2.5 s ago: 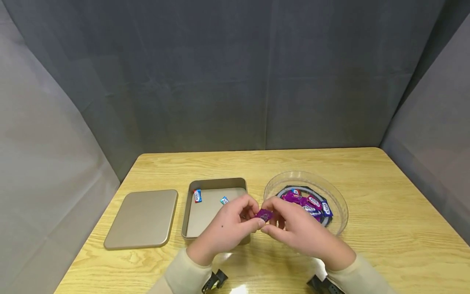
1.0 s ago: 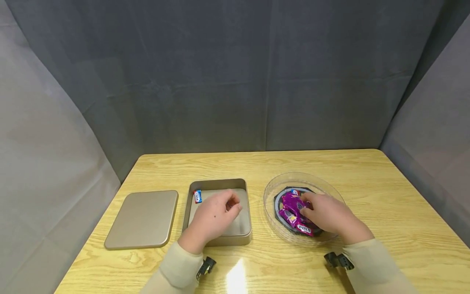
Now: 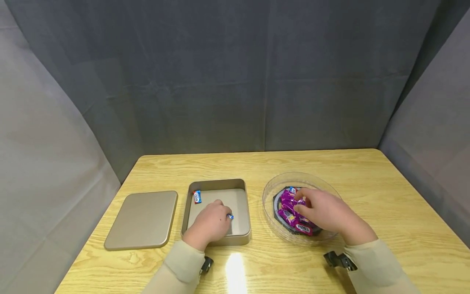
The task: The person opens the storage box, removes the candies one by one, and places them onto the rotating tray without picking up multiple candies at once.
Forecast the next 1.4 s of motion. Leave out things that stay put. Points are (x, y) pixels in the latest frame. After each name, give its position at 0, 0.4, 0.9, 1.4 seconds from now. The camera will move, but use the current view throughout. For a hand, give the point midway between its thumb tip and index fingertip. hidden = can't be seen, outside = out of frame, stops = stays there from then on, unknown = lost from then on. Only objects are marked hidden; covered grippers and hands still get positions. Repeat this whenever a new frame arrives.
green and blue wrapped candy: (231, 216) (228, 232) (228, 230) (231, 215)
left hand: (237, 214) (233, 224) (236, 224) (238, 214)
right hand: (299, 202) (297, 205) (295, 206) (287, 208)

